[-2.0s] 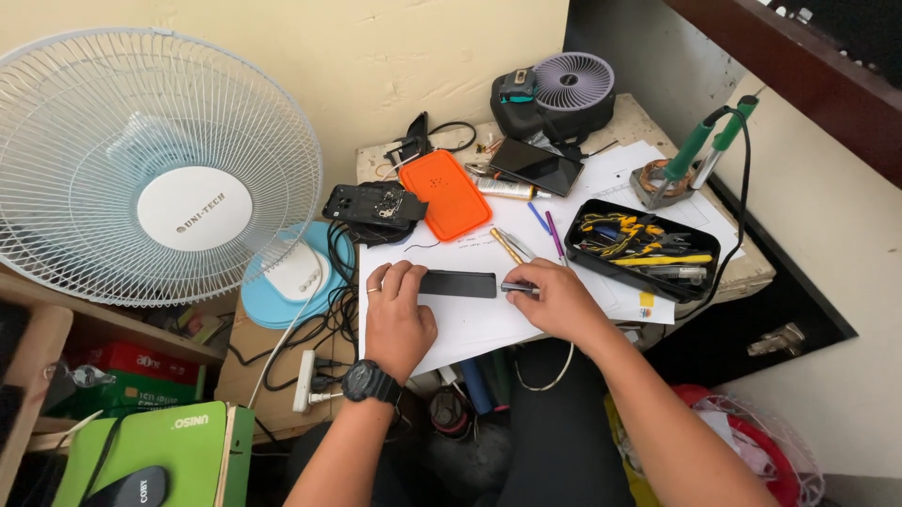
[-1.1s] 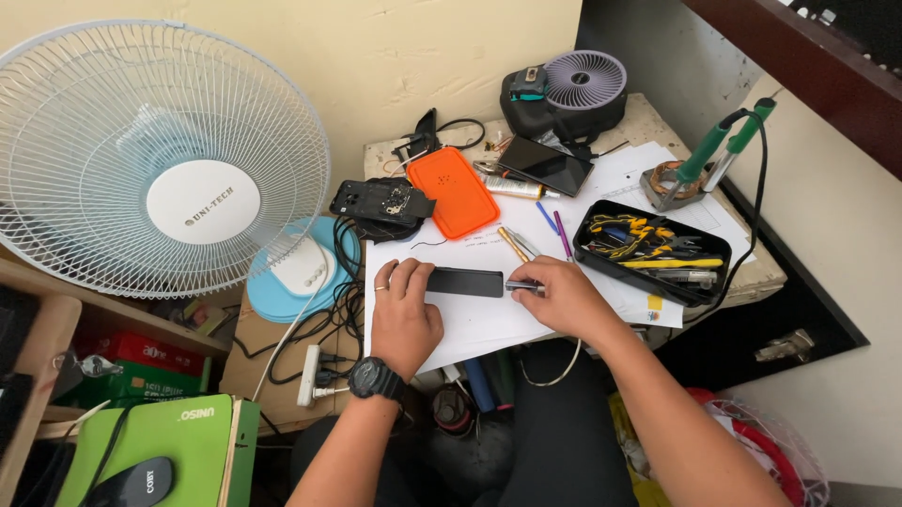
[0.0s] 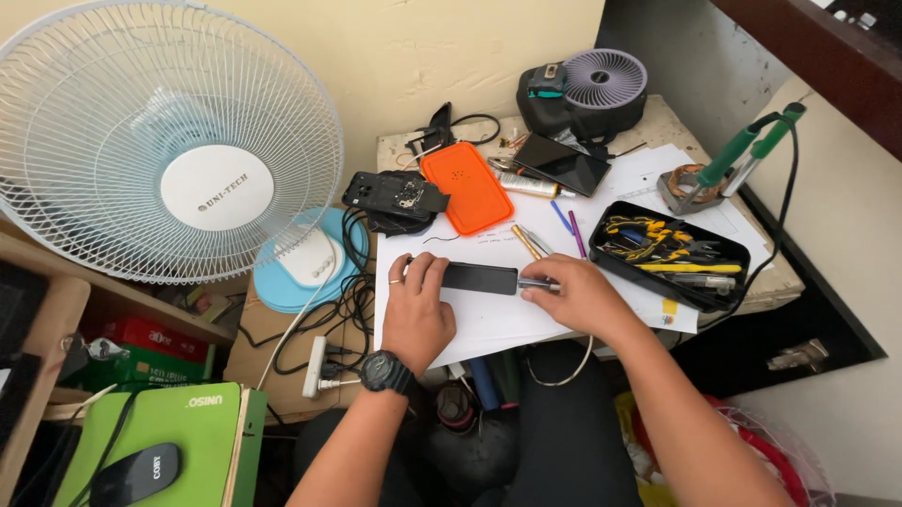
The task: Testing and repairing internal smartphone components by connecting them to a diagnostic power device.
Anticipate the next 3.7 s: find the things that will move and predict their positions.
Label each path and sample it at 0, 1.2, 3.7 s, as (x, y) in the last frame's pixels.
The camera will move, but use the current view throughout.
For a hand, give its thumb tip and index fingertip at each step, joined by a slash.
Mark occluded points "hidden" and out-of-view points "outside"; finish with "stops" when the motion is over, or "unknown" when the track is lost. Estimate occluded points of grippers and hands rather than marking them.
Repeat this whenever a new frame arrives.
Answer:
left hand: (430, 302)/(445, 264) (456, 290)/(448, 261) (440, 299)/(447, 265)
right hand: (530, 294)/(522, 274) (525, 268)/(518, 265) (458, 505)/outside

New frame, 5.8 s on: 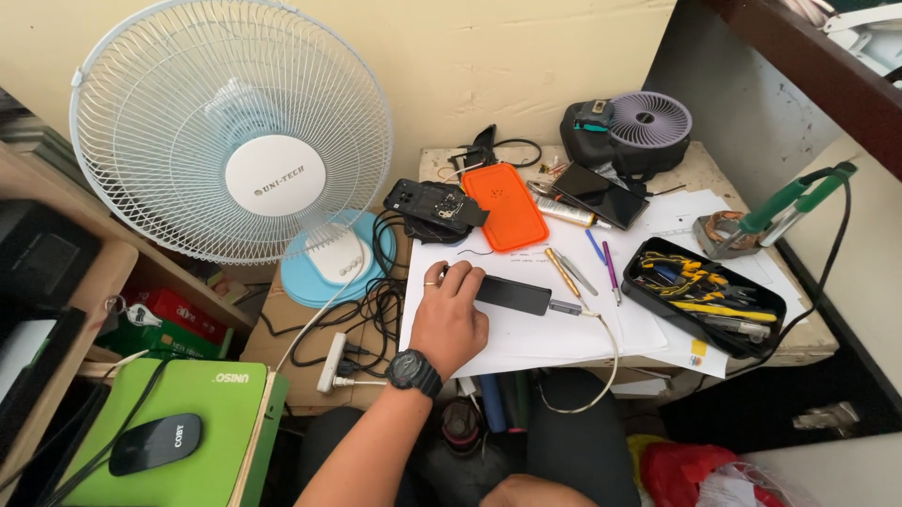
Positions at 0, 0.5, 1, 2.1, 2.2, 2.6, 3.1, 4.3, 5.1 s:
white USB cable: (603, 393) (603, 393) (603, 393) (603, 393) (603, 393) (603, 393) (603, 393) (586, 407) (588, 406)
right hand: outside (502, 501)/(511, 505) (502, 496)/(501, 500) (499, 495)/(495, 491) (498, 495)/(494, 491) (499, 495)/(494, 492) (495, 492)/(492, 495) (552, 312)/(557, 297) (559, 308)/(561, 303)

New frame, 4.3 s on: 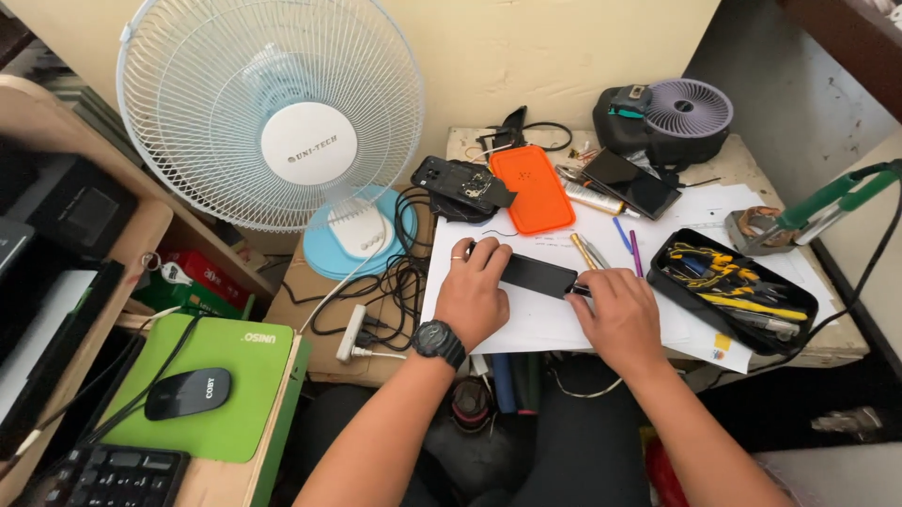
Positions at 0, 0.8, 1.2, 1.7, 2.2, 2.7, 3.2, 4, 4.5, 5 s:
black smartphone: (530, 273) (531, 273) (533, 273) (533, 271) (528, 276) (511, 279) stops
white USB cable: (603, 392) (605, 392) (606, 392) (607, 392) (606, 384) (577, 364) stops
black plug with cord: (368, 338) (368, 338) (368, 338) (368, 338) (368, 338) (368, 338) (378, 329) (392, 353) (481, 375) (478, 386)
left hand: (489, 286)/(508, 255) (491, 285)/(509, 254) (490, 288)/(509, 256) (490, 285)/(509, 250) (493, 275)/(499, 244) (363, 350)/(342, 332) (375, 337)/(348, 327) (368, 342)/(350, 332) (365, 338)/(342, 328) (364, 339)/(341, 331)
right hand: (575, 297)/(581, 282) (582, 293)/(585, 288) (581, 292)/(586, 294) (582, 292)/(583, 286) (579, 296)/(580, 281) (404, 396)/(403, 390) (384, 336)/(383, 323) (395, 367)/(399, 351) (476, 383)/(489, 375) (472, 397)/(487, 386)

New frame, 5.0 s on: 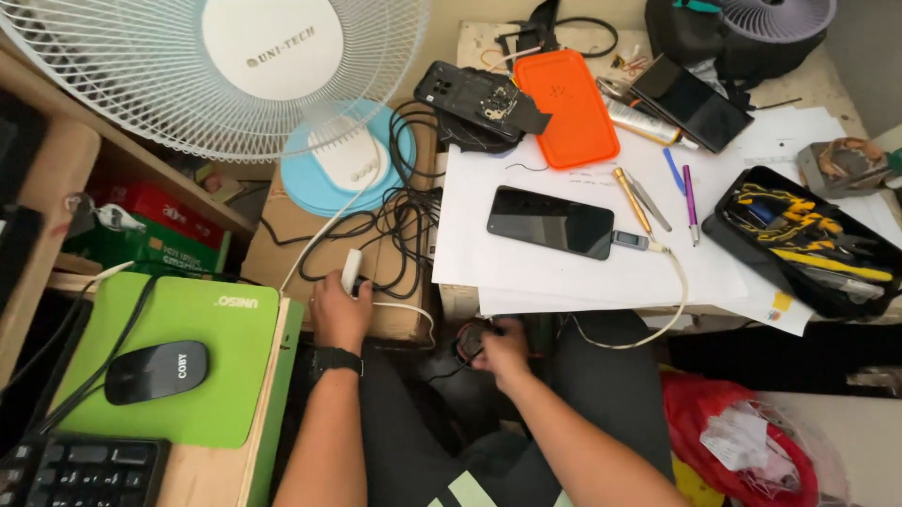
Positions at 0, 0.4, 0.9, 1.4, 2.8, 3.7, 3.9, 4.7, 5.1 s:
white USB cable: (654, 337) (654, 337) (654, 337) (654, 337) (654, 337) (654, 337) (654, 337) (654, 337) (703, 388)
white power strip: (350, 273) (351, 275) (348, 271) (349, 271) (329, 272) (337, 272) (340, 273) (369, 310) (369, 310)
white charger adapter: hidden hidden hidden (466, 371) (362, 267) (376, 268) stops
left hand: (367, 284)/(340, 275) (366, 286)/(340, 278) (365, 286)/(339, 277) (365, 283)/(344, 278) (356, 284)/(335, 280) (360, 281)/(340, 284) (360, 280)/(339, 285) (372, 270)/(351, 255) (475, 251)/(463, 231)
right hand: (485, 341)/(498, 327) (455, 359)/(456, 348) (482, 307)/(486, 308) (479, 372)/(478, 368) (387, 273)/(375, 262) (437, 370)/(426, 348) (466, 368)/(456, 350) (571, 352)/(559, 335) (693, 275)/(694, 248)

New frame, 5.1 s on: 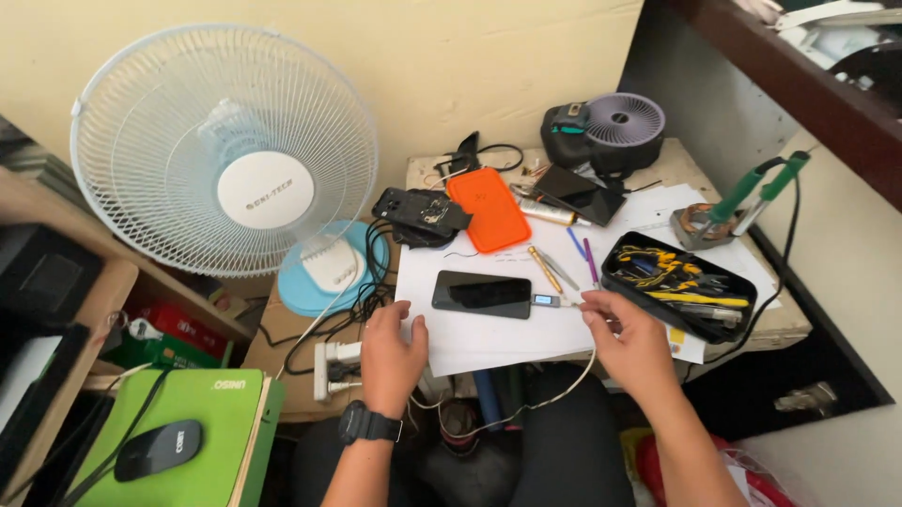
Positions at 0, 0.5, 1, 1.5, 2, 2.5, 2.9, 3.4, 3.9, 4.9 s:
black smartphone: (482, 294) (478, 293) (482, 292) (471, 301) (480, 307) (489, 321) (483, 326) (494, 284) (502, 290) (503, 290)
small USB power meter: (545, 300) hidden hidden hidden hidden hidden (538, 336) hidden hidden hidden
left hand: (417, 320)/(408, 305) (436, 313)/(427, 281) (436, 301)/(415, 288) (461, 312)/(447, 261) (465, 317)/(461, 286) (466, 327)/(462, 301) (467, 325)/(447, 288) (468, 298)/(452, 258) (477, 302)/(476, 273) (472, 308)/(479, 278)
right hand: (588, 318)/(583, 297) (505, 319)/(499, 275) (504, 320)/(504, 268) (507, 317)/(495, 278) (514, 312)/(497, 286) (529, 298)/(507, 295) (525, 307)/(510, 301) (543, 279)/(523, 273) (543, 288)/(523, 280) (542, 288)/(521, 280)

